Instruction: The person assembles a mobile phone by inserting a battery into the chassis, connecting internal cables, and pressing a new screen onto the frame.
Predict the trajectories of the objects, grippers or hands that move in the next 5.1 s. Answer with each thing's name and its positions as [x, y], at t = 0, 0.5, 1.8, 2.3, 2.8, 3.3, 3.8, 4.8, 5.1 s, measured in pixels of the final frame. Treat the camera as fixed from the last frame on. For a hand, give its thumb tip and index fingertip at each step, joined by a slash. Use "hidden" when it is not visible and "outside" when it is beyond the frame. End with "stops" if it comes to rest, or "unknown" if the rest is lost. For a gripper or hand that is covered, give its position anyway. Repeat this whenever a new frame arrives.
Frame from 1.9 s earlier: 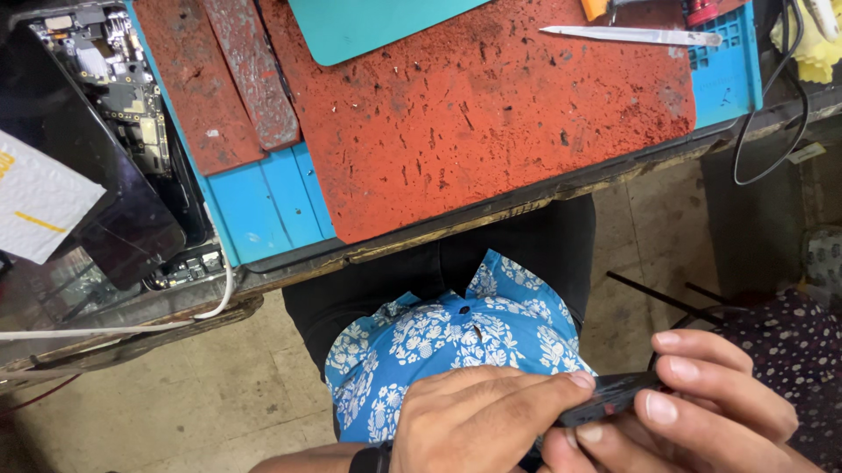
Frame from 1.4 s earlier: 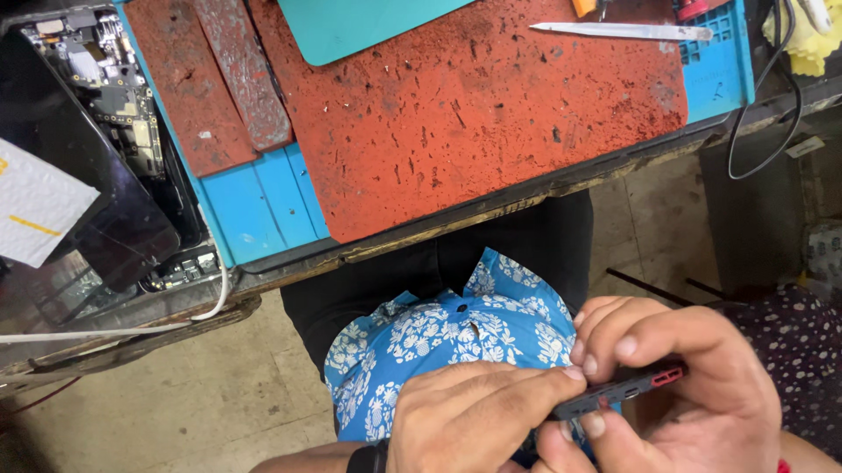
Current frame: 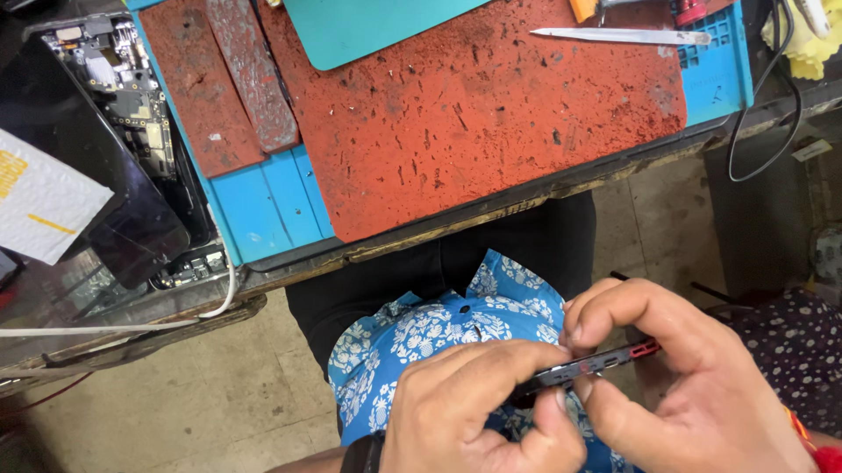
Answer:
open phone chassis with green circuit board: [585, 371] [575, 373] [500, 298] [470, 294] [492, 292] [502, 297] [513, 304] stops
left hand: [552, 402]/[560, 361] [542, 394]/[552, 365] [440, 358]/[463, 287] [473, 331]/[478, 270] [487, 316]/[496, 285] [498, 321]/[502, 303] [506, 333]/[511, 306] [508, 331]/[513, 300] [512, 336]/[516, 319]
right hand: [585, 393]/[590, 338] [584, 400]/[588, 354] [551, 281]/[530, 202] [516, 276]/[488, 174] [517, 304]/[527, 165] [522, 306]/[544, 169] [525, 305]/[507, 235] [532, 286]/[547, 188] [549, 291]/[546, 192]

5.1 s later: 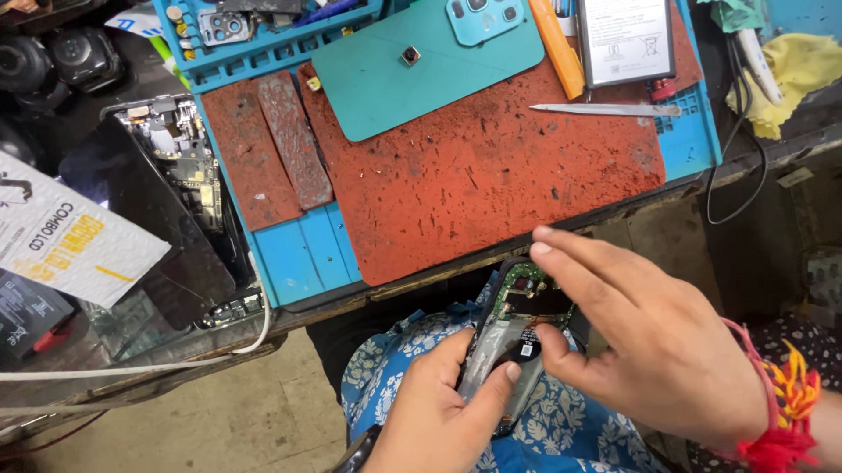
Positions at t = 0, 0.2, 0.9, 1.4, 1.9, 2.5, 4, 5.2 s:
open phone chassis with green circuit board: [513, 344] [513, 346] [511, 354] [522, 352] [528, 344] [523, 344] [514, 328] [458, 314]
Infinix phone battery with white label: [626, 32] [626, 32] [626, 32] [626, 32] [626, 32] [626, 32] [626, 32] outside
left hand: [513, 373]/[516, 356] [514, 375]/[505, 372] [523, 373]/[514, 368] [525, 379]/[512, 369] [520, 381]/[524, 344] [522, 371]/[524, 339] [514, 343]/[516, 325] [465, 322]/[472, 298]
right hand: [546, 332]/[541, 247] [549, 328]/[541, 248] [547, 346]/[538, 266] [551, 356]/[547, 266] [556, 337]/[561, 222] [543, 348]/[532, 285] [530, 313]/[517, 279] outside

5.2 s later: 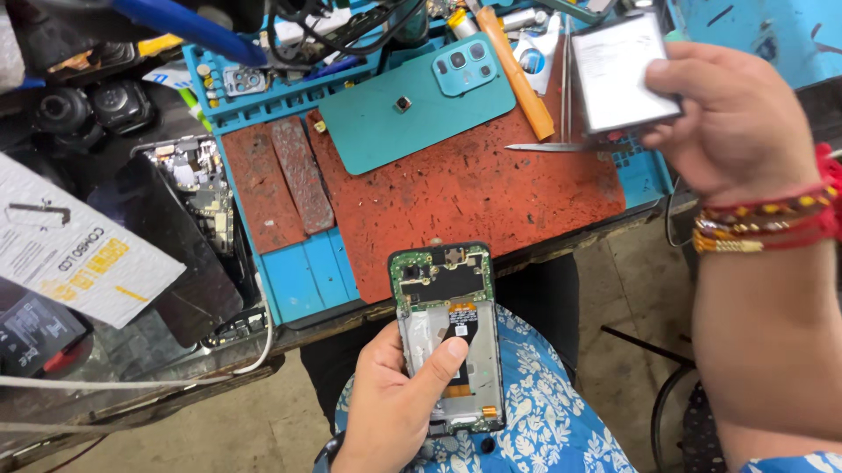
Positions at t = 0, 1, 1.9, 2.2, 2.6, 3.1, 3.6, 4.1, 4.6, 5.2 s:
open phone chassis with green circuit board: [449, 338] [449, 324] [467, 324] [473, 327] [475, 329] [476, 330] [476, 335] [477, 338] [496, 344] [502, 351]
Infinix phone battery with white label: [625, 72] [501, 360] [522, 350] [524, 354] [530, 356] [536, 345] [527, 353] [556, 361] [556, 427] [566, 425]
left hand: [455, 345]/[462, 324] [447, 327]/[464, 310] [468, 361]/[475, 314] [473, 364]/[480, 321] [472, 362]/[481, 323] [474, 365]/[483, 331] [484, 364]/[488, 331] [478, 358]/[484, 340] [492, 371]/[498, 347] [498, 379]/[502, 357]
right hand: [664, 65]/[631, 56] [531, 376]/[516, 345] [555, 356]/[536, 311] [560, 355]/[532, 312] [565, 338]/[530, 296] [564, 323]/[535, 281] [538, 343]/[529, 286] [582, 345]/[564, 286] [518, 360]/[507, 345] [520, 360]/[509, 358]

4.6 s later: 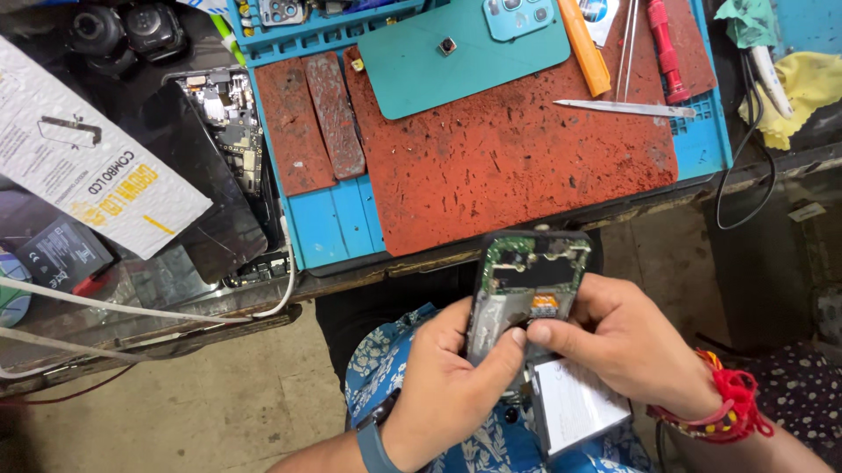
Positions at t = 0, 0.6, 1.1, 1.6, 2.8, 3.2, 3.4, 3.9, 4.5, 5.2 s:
open phone chassis with green circuit board: [524, 313] [531, 319] [534, 319] [525, 314] [507, 311] [497, 312] [484, 302] [461, 287] [470, 296] [475, 287]
Infinix phone battery with white label: [579, 399] [593, 399] [581, 390] [569, 381] [579, 352] [580, 367] [594, 390] [569, 394] [595, 358] [584, 422]
left hand: [521, 337]/[529, 314] [526, 345]/[532, 324] [525, 347]/[527, 327] [518, 337]/[524, 313] [510, 326]/[516, 307] [503, 313]/[512, 300] [494, 307]/[503, 292] [469, 292]/[479, 280] [474, 294]/[487, 284] [480, 295]/[490, 284]
right hand: [543, 332]/[532, 317] [548, 331]/[534, 329] [551, 322]/[538, 328] [556, 310]/[550, 319] [590, 346]/[513, 293] [594, 346]/[551, 314] [607, 370]/[576, 337] [585, 371]/[557, 347] [637, 340]/[624, 296] [535, 367]/[536, 384]

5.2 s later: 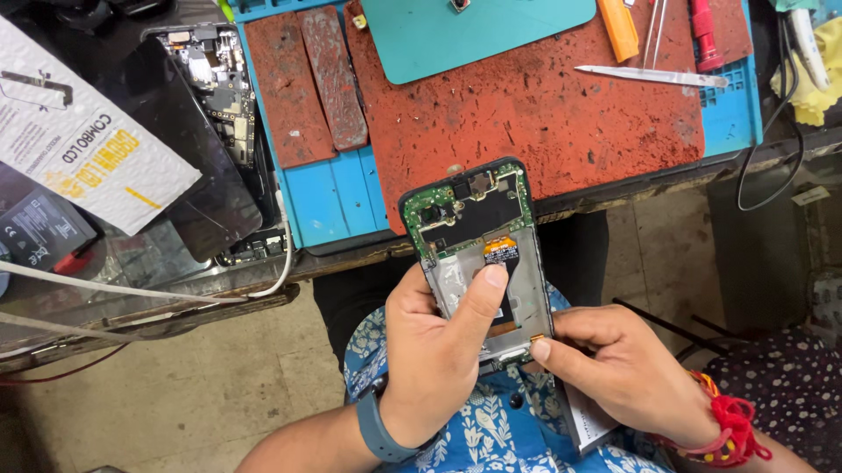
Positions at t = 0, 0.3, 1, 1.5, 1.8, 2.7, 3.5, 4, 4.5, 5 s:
open phone chassis with green circuit board: [482, 265] [473, 264] [486, 290] [475, 283] [486, 285] [488, 313] [509, 308] [511, 306] [474, 258] [462, 229]
Infinix phone battery with white label: [588, 405] [625, 397] [532, 351] [540, 368] [553, 400] [635, 98] stops
left hand: [490, 275]/[501, 264] [481, 272]/[492, 257] [493, 289]/[504, 276] [482, 279]/[494, 264] [492, 289]/[503, 273] [498, 314]/[507, 295] [519, 317]/[524, 294] [516, 315]/[520, 310] [472, 263]/[481, 255] [466, 232]/[479, 216]
right hand: [540, 349]/[540, 366] [585, 347]/[565, 329] [557, 354]/[571, 299] [575, 361]/[584, 313] [581, 369]/[581, 332] [694, 75]/[714, 57] [533, 299]/[521, 281] [526, 288]/[510, 270] [509, 306]/[537, 218] [493, 309]/[472, 213]

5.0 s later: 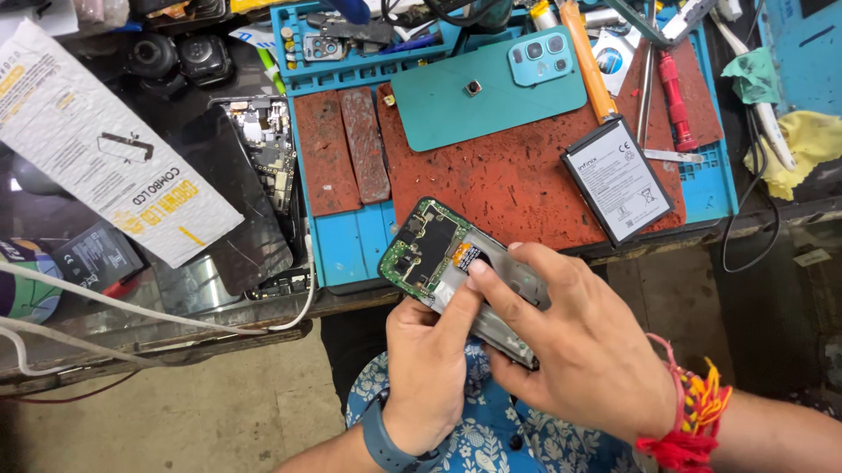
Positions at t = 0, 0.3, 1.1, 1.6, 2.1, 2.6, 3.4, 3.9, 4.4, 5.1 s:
open phone chassis with green circuit board: [467, 282] [471, 275] [489, 249] [450, 259] [429, 245] [468, 247] [478, 249] stops
Infinix phone battery with white label: [617, 181] [617, 181] [617, 181] [617, 181] [617, 181] [617, 181] [593, 186] [645, 184] [551, 252] [571, 220]
left hand: [470, 285]/[482, 271] [473, 283]/[482, 270] [450, 311]/[460, 235] [388, 249]/[409, 219] [365, 229]/[407, 205] [425, 301]/[449, 222] [442, 299]/[442, 230] [429, 280]/[446, 230] [423, 274]/[445, 229] [417, 268]/[443, 229]
right hand: [494, 355]/[476, 269] [506, 349]/[468, 248] [539, 299]/[472, 232] [531, 294]/[466, 226] [499, 293]/[460, 225] [497, 318]/[470, 238] [594, 233]/[620, 166] [607, 248]/[641, 139] [555, 302]/[543, 189] [574, 286]/[553, 168]

